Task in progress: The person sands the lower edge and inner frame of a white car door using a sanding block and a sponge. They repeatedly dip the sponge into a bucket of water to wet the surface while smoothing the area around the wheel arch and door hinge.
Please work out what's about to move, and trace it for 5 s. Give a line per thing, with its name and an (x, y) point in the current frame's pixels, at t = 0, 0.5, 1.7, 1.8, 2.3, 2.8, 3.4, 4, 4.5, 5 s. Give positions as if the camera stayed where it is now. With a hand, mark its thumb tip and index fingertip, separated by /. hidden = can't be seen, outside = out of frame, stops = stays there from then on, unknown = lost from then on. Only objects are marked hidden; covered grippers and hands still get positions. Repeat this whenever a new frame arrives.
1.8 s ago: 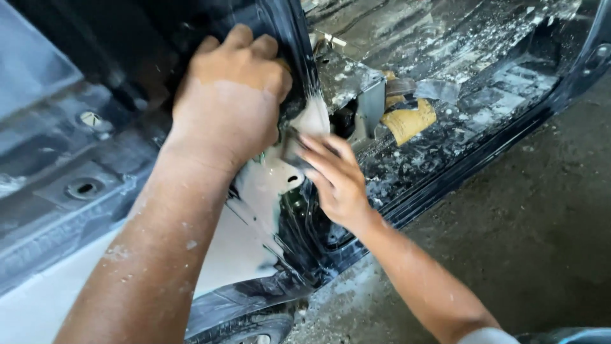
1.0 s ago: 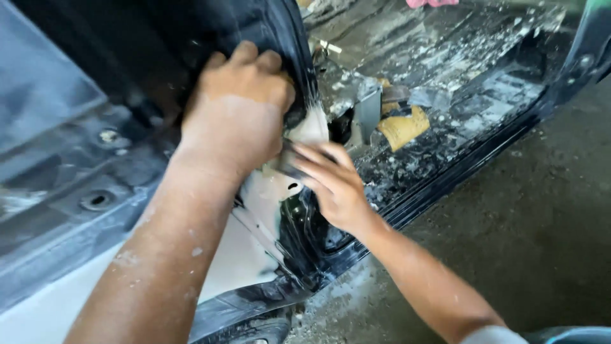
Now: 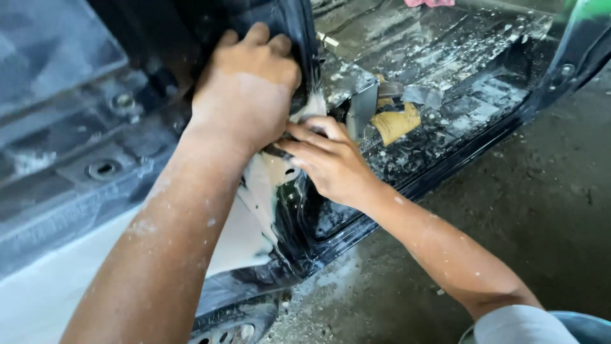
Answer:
grey sandpaper-wrapped sanding block: (282, 148) (283, 146) (292, 223) (273, 205) (279, 206) (282, 211) (282, 224) (284, 215) (273, 201) (280, 216)
left hand: (282, 100)/(280, 87) (277, 96)/(280, 85) (266, 101)/(280, 104) (266, 103)/(280, 104) (267, 100)/(281, 102) (268, 95)/(281, 96) (263, 99)/(279, 101) (215, 162)/(229, 159) (193, 188)/(207, 182) (204, 152)/(223, 141)
right hand: (295, 161)/(283, 142) (292, 165)/(282, 147) (288, 234)/(288, 216) (274, 225)/(277, 211) (269, 231)/(276, 219) (268, 224)/(275, 218) (272, 231)/(277, 227) (274, 229)/(277, 224) (263, 220)/(266, 215) (263, 221)/(265, 215)

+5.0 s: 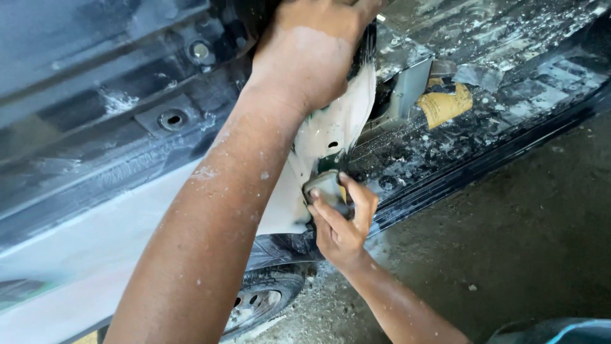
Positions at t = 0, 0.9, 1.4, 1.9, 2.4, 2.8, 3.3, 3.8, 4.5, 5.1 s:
grey sandpaper-wrapped sanding block: (326, 191) (330, 210) (330, 207) (338, 228) (323, 239) (320, 225) (319, 221) (300, 189) (317, 213) (325, 229)
left hand: (251, 123)/(270, 113) (342, 48)/(363, 40) (317, 102)/(317, 110) (316, 97)/(319, 96) (309, 100)/(314, 100) (324, 96)/(320, 96) (322, 97)/(336, 81) (289, 99)/(309, 106) (276, 125)/(303, 118) (317, 104)/(334, 96)
right hand: (308, 196)/(311, 188) (315, 216)/(315, 213) (317, 217)/(316, 215) (324, 240)/(331, 228) (335, 257)/(325, 237) (328, 241)/(323, 224) (319, 234)/(316, 214) (307, 219)/(304, 186) (318, 230)/(316, 200) (328, 241)/(319, 214)

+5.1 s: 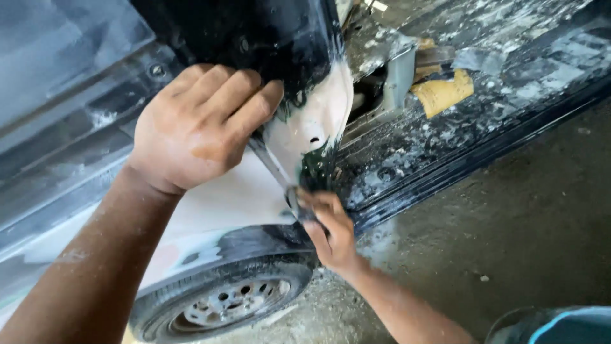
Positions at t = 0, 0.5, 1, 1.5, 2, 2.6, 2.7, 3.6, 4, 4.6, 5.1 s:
grey sandpaper-wrapped sanding block: (301, 205) (300, 205) (315, 217) (312, 222) (308, 215) (320, 191) (308, 172) (358, 139) (337, 136) (335, 148) (328, 148)
left hand: (256, 96)/(276, 88) (263, 92)/(277, 84) (274, 96)/(275, 84) (277, 96)/(275, 82) (276, 88)/(280, 78) (273, 100)/(274, 80) (273, 96)/(274, 82) (272, 95)/(273, 81) (267, 92)/(271, 79) (260, 93)/(275, 85) (258, 98)/(264, 101)
right hand: (302, 216)/(296, 193) (305, 220)/(302, 201) (318, 232)/(311, 216) (318, 232)/(313, 217) (316, 227)/(310, 217) (317, 198)/(318, 181) (307, 186)/(309, 168) (348, 155)/(359, 132) (325, 146)/(327, 135) (322, 152)/(326, 140) (316, 149)/(315, 140)

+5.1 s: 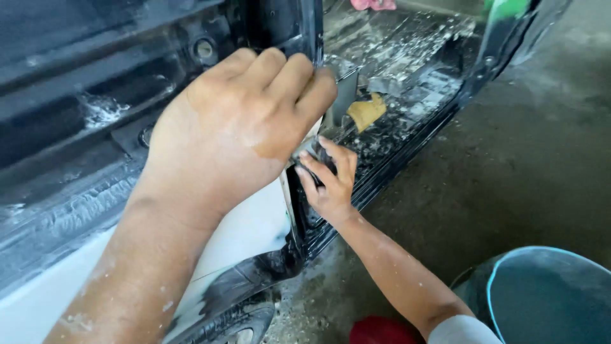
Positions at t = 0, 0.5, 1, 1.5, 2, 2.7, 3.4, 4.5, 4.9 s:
grey sandpaper-wrapped sanding block: (315, 156) (318, 152) (317, 126) (306, 127) (304, 123) (306, 131) (334, 153) (329, 112) (331, 60)
left hand: (303, 87)/(310, 90) (303, 92)/(316, 81) (306, 84)/(314, 86) (309, 83)/(313, 89) (303, 85)/(317, 83) (301, 95)/(313, 89) (291, 99)/(317, 81) (301, 89)/(307, 88) (319, 94)/(319, 75)
right hand: (301, 159)/(301, 150) (299, 156)/(298, 148) (298, 132)/(293, 123) (289, 135)/(291, 129) (290, 131)/(290, 123) (292, 126)/(289, 113) (328, 161)/(327, 134) (320, 120)/(320, 110) (324, 90)/(324, 79)

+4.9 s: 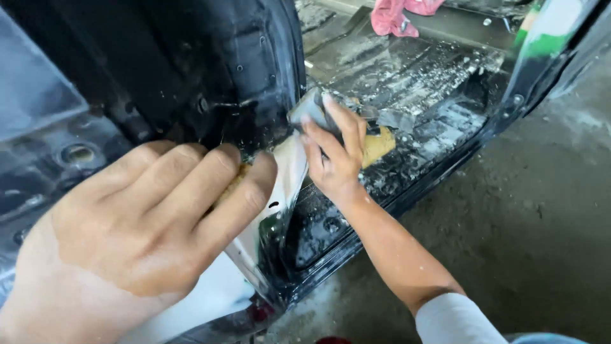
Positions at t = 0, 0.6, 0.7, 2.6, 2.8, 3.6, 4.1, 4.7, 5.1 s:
grey sandpaper-wrapped sanding block: (314, 114) (315, 138) (311, 155) (302, 194) (301, 193) (301, 142) (301, 141) (311, 208) (487, 331)
small yellow sponge: (234, 183) (241, 185) (241, 181) hidden hidden hidden (219, 181) (235, 191) (366, 240)
left hand: (251, 192)/(257, 167) (261, 183)/(263, 164) (263, 187)/(267, 161) unknown
right hand: (305, 144)/(305, 133) (303, 154)/(301, 147) (305, 158)/(303, 152) (293, 204)/(295, 195) (292, 206)/(295, 197) (292, 162)/(295, 149) (297, 171)/(300, 161) (307, 223)/(310, 213) outside/(479, 325)

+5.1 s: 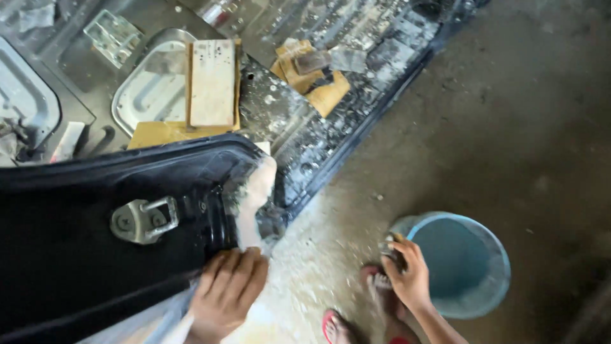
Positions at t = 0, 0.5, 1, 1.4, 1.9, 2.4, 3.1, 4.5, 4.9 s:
grey sandpaper-wrapped sanding block: (392, 248) (424, 237) (349, 148) (370, 79) (396, 131) (402, 178) (290, 195) (239, 214) (241, 213)
small yellow sponge: (312, 254) (396, 259) (340, 173) (372, 111) (402, 54) (369, 95) (298, 181) (261, 127) (260, 126)
left hand: (266, 280)/(268, 262) (394, 229)/(396, 238) (348, 143)/(345, 147) (360, 66)/(359, 75) (383, 123)/(379, 115) (376, 186)/(380, 180) (286, 187)/(279, 204) (249, 201)/(245, 205) (248, 205)/(246, 207)
right hand: (386, 259)/(389, 245) (427, 221)/(421, 212) (347, 120)/(331, 130) (359, 89)/(347, 102) (392, 56)/(389, 68) (358, 177)/(367, 170) (308, 194)/(306, 194) (258, 136)/(242, 140) (258, 136)/(239, 142)

